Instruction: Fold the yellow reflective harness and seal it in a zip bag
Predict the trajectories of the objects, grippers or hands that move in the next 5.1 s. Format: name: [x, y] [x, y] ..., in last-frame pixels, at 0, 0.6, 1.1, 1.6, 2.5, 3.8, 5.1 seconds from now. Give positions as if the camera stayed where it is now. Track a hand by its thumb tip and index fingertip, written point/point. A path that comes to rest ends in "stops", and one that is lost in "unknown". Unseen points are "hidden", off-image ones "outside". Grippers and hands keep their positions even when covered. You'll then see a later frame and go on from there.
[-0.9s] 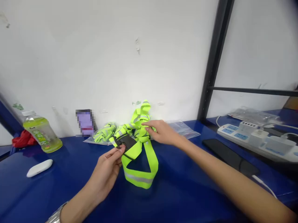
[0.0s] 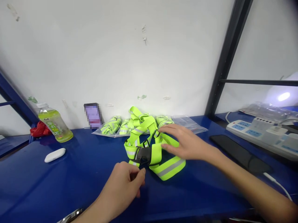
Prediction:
yellow reflective harness: [151, 144] [148, 135] [153, 140] [153, 132] [153, 137] [148, 125] [159, 127]
left hand: [147, 168]/[142, 188] [141, 155]/[140, 150] [141, 153]/[143, 151] [137, 145]/[139, 132] [143, 149]/[146, 130] [145, 109]/[145, 112] [145, 123]/[144, 120]
right hand: [164, 146]/[158, 132] [162, 156]/[157, 144] [152, 155]/[150, 143] [167, 131]/[164, 129] [158, 142]/[157, 144] [152, 148]/[151, 155] [168, 116]/[170, 114]

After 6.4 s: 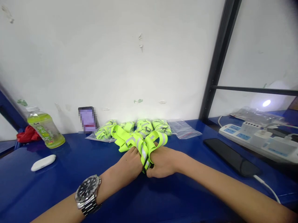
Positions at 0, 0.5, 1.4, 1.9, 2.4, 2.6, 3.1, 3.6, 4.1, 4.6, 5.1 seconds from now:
yellow reflective harness: [141, 142] [140, 147] [144, 144] [146, 147] [144, 147] [143, 146] [143, 148] [141, 148] [139, 150] [138, 147] [139, 145]
left hand: [140, 163]/[147, 161] [140, 172]/[143, 172] [148, 166]/[149, 164] [144, 167]/[147, 164] [144, 164]/[142, 167] [145, 167]/[144, 166] [141, 167]/[143, 167] [140, 168]/[141, 170] [126, 166]/[132, 168] [142, 178]/[135, 172] [140, 167]/[136, 169]
right hand: [147, 174]/[147, 167] [144, 165]/[145, 163] [154, 167]/[149, 163] [161, 158]/[161, 157] [165, 152]/[166, 157] [163, 147]/[163, 154] [156, 157]/[154, 159] [153, 171]/[150, 163] [141, 160]/[148, 165] [147, 157]/[144, 156] [148, 162]/[146, 161]

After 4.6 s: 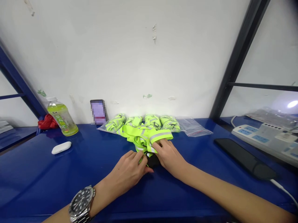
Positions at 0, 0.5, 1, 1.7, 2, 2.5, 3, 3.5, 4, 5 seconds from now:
yellow reflective harness: [147, 140] [148, 138] [149, 143] [148, 136] [148, 136] [146, 146] [144, 147] [149, 149] [160, 154] [153, 154]
left hand: [151, 169]/[144, 163] [150, 159]/[145, 161] [146, 145]/[141, 151] [149, 158]/[149, 152] [146, 155]/[150, 151] [146, 147]/[144, 155] [153, 166]/[145, 156] [150, 158]/[145, 160] [152, 150]/[155, 146] [151, 143]/[153, 142]
right hand: [156, 150]/[152, 149] [157, 155]/[155, 154] [153, 149]/[158, 150] [153, 153]/[153, 143] [158, 158]/[155, 156] [154, 145]/[153, 149] [151, 146]/[152, 140] [157, 156]/[159, 153] [153, 150]/[162, 152] [155, 142]/[160, 143]

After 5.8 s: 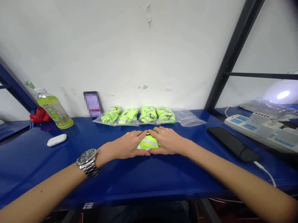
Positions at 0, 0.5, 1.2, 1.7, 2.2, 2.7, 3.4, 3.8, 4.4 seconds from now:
yellow reflective harness: [149, 142] [150, 141] [149, 131] [156, 130] [160, 128] [149, 128] [147, 123] [153, 139] [155, 141]
left hand: [149, 154]/[150, 132] [142, 150]/[144, 140] [140, 139]/[150, 122] [157, 140]/[152, 118] [173, 146]/[163, 118] [162, 134]/[156, 120] [156, 120]/[151, 115] [158, 147]/[158, 127] [157, 142]/[162, 127]
right hand: [149, 152]/[147, 132] [149, 151]/[151, 136] [151, 144]/[150, 128] [155, 135]/[156, 119] [166, 119]/[158, 114] [164, 105]/[150, 99] [156, 112]/[142, 113] [160, 124]/[144, 123] [152, 146]/[146, 128]

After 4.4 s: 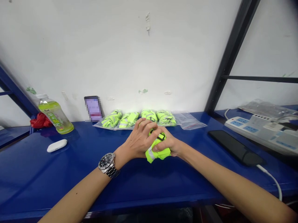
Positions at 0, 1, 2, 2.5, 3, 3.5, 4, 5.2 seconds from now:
yellow reflective harness: [157, 146] [159, 133] [154, 132] [151, 128] [154, 130] [157, 131] [201, 106] [170, 137]
clear zip bag: [190, 121] [190, 121] [190, 121] [190, 121] [190, 121] [190, 121] [186, 120] [150, 119]
left hand: [159, 147]/[163, 131] [166, 155]/[162, 120] [163, 147]/[159, 124] [155, 140]/[153, 121] [157, 141]/[157, 118] [159, 142]/[161, 118] [183, 126]/[181, 122] [152, 136]/[155, 133]
right hand: [155, 151]/[148, 133] [158, 139]/[154, 120] [152, 132]/[156, 117] [149, 126]/[156, 122] [148, 143]/[151, 117] [154, 135]/[153, 124] [195, 106]/[199, 104] [163, 137]/[162, 132]

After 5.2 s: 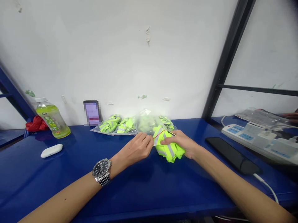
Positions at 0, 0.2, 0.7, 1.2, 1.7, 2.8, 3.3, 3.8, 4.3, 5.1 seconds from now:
yellow reflective harness: [168, 144] [167, 145] [165, 148] [167, 155] [167, 162] [163, 157] [157, 156] [156, 154] stops
clear zip bag: [148, 125] [145, 126] [134, 125] [137, 140] [135, 156] [135, 154] [132, 149] stops
left hand: [150, 142]/[153, 139] [151, 149]/[155, 146] [152, 157]/[163, 136] [143, 160]/[162, 130] [155, 186]/[161, 142] [157, 181]/[161, 135] [151, 161]/[153, 147] [152, 158]/[151, 142] [151, 155]/[154, 138] [146, 161]/[150, 145]
right hand: [161, 144]/[160, 139] [160, 144]/[159, 139] [159, 149]/[160, 136] [160, 155]/[158, 136] [163, 163]/[155, 142] [155, 156]/[156, 137] [152, 154]/[154, 133] [157, 160]/[154, 143] [161, 157]/[153, 149] [163, 158]/[153, 144]

